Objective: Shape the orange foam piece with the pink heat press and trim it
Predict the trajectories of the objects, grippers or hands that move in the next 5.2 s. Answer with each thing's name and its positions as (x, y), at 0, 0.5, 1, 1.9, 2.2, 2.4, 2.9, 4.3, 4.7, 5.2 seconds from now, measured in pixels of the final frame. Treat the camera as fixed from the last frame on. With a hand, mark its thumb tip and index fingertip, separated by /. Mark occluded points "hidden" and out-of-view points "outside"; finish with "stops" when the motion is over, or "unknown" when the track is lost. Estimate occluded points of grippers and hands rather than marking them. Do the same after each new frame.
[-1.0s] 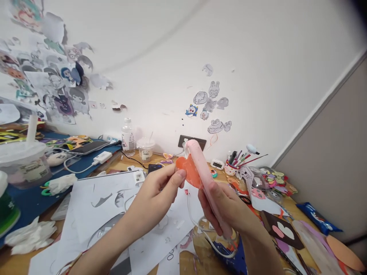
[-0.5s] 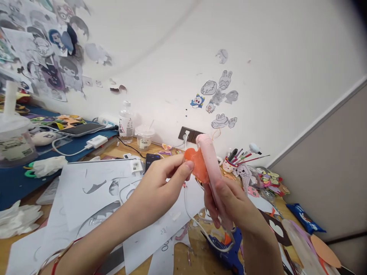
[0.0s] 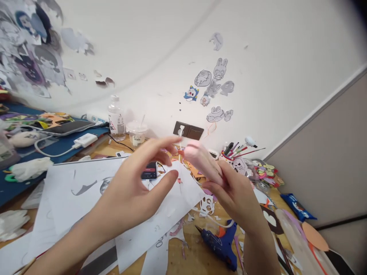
pink heat press (mini flat iron): (208, 166) (202, 180) (205, 176) (223, 166) (213, 175) (214, 175) (223, 183) (214, 174) (212, 176) (210, 179)
orange foam piece: (184, 174) (186, 178) (188, 181) (201, 172) (200, 175) (203, 181) hidden (199, 174) (202, 176) (202, 179)
left hand: (178, 172)/(185, 145) (175, 177)/(187, 161) (184, 170)/(182, 162) (199, 179)/(196, 199) (199, 178)/(198, 197) (202, 184)/(203, 199) (184, 179)/(188, 177) (192, 183)/(196, 193) (194, 185)/(198, 193) (195, 188)/(196, 202)
right hand: (201, 181)/(208, 178) (198, 197)/(207, 182) (224, 157)/(208, 173) (248, 154)/(220, 168) (236, 158)/(210, 166) (243, 163)/(215, 170) (259, 174)/(228, 173) (246, 163)/(216, 173) (244, 162)/(215, 172) (244, 166)/(218, 176)

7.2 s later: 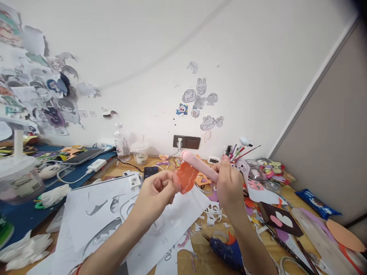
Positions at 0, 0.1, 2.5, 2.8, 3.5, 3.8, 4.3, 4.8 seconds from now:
pink heat press (mini flat iron): (208, 170) (209, 169) hidden (236, 169) (248, 172) (251, 171) (242, 170) (195, 183)
orange foam piece: (186, 176) (185, 176) outside (160, 263) (182, 215) (179, 218) (184, 197) (156, 155)
left hand: (181, 186)/(178, 190) (175, 182)/(173, 186) (147, 269)/(137, 270) (154, 234)/(159, 236) (190, 197)/(190, 193) (189, 205)/(190, 199) (186, 205)/(191, 184) (151, 159)/(155, 142)

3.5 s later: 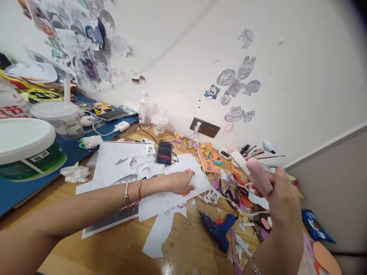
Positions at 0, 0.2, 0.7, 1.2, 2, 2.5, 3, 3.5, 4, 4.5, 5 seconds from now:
pink heat press (mini flat iron): (263, 182) (267, 182) (258, 178) (207, 172) (206, 177) (210, 177) (230, 171) (230, 170) (237, 174) (223, 174) (222, 173)
orange foam piece: (185, 192) (181, 192) (191, 179) (182, 140) (180, 160) (182, 164) (210, 163) (212, 168) (218, 172) (218, 177) (215, 176)
left hand: (196, 181)/(196, 177) (193, 186)/(194, 181) (191, 186)/(201, 171) (178, 143)/(184, 126) (178, 135)/(177, 141) (180, 144)/(178, 152) (199, 165)/(195, 175) (209, 181)/(204, 188) (215, 180)/(209, 194) (219, 193)/(207, 198) (213, 184)/(210, 193)
right hand: (277, 168)/(250, 175) (282, 168)/(256, 178) (273, 163)/(251, 180) (219, 157)/(200, 182) (224, 163)/(210, 183) (226, 163)/(213, 181) (250, 161)/(229, 177) (251, 162)/(227, 174) (259, 164)/(233, 171) (242, 164)/(229, 185) (243, 164)/(226, 183)

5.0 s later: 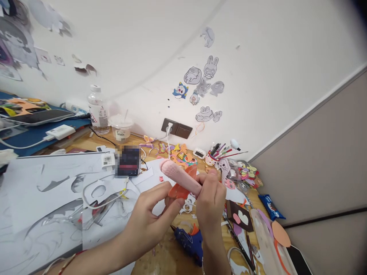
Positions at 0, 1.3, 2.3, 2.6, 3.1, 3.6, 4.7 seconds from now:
pink heat press (mini flat iron): (189, 183) (227, 166) (214, 164) (204, 175) (185, 177) (187, 166) (200, 173)
orange foam piece: (182, 187) (169, 173) (180, 191) (178, 172) (177, 180) (175, 182) (163, 212)
left hand: (180, 199)/(176, 210) (153, 192)/(158, 205) (167, 207)/(160, 227) (172, 187)/(168, 201) (170, 191)/(164, 211) (167, 192)/(156, 216) (160, 190)/(147, 199)
right hand: (210, 169)/(195, 194) (243, 167)/(219, 175) (228, 160)/(215, 174) (222, 161)/(199, 185) (209, 164)/(193, 188) (208, 159)/(194, 174) (172, 193)/(178, 190)

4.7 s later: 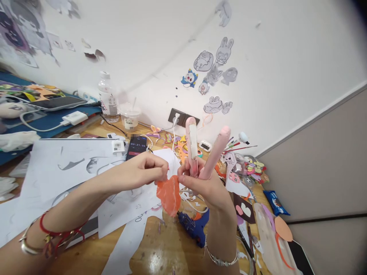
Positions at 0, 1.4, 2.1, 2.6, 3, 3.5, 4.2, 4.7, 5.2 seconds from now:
pink heat press (mini flat iron): (206, 160) (198, 162) (189, 160) (174, 164) (181, 159) (186, 158) (184, 160) (194, 166) (185, 165)
orange foam piece: (169, 194) (166, 140) (174, 156) (163, 164) (164, 152) (173, 147) (168, 147) (168, 148) (163, 157)
left hand: (167, 175)/(155, 181) (162, 151)/(161, 130) (173, 163)/(174, 143) (157, 148)/(153, 155) (156, 144)/(161, 146) (169, 157)/(170, 172) (158, 153)/(151, 178) (156, 152)/(147, 176) (168, 162)/(147, 191)
right hand: (178, 178)/(184, 175) (211, 150)/(186, 165) (200, 151)/(183, 175) (184, 160)/(176, 176) (178, 170)/(175, 172) (185, 165)/(178, 168) (179, 171)/(175, 177) (197, 174)/(187, 188) (182, 174)/(175, 179)

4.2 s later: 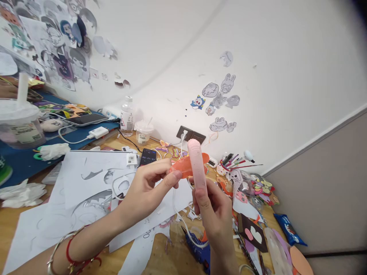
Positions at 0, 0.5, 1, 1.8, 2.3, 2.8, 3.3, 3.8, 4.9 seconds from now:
pink heat press (mini flat iron): (199, 177) (208, 183) (200, 181) (196, 180) (189, 190) (191, 189) (197, 179) (203, 185) (210, 191)
orange foam piece: (188, 166) (188, 166) (183, 174) (182, 167) (175, 170) (176, 172) (180, 168) (169, 161) (174, 161)
left hand: (179, 170)/(173, 191) (179, 170)/(171, 189) (188, 178)/(170, 203) (168, 156)/(164, 175) (167, 156)/(160, 169) (163, 157)/(157, 175) (164, 160)/(161, 179) (141, 150)/(139, 170) (149, 153)/(150, 169)
right hand: (196, 186)/(191, 192) (212, 190)/(202, 202) (198, 189)/(191, 193) (194, 183)/(189, 194) (190, 188)/(185, 209) (189, 189)/(184, 204) (190, 187)/(199, 176) (199, 198)/(199, 198) (217, 181)/(189, 180)

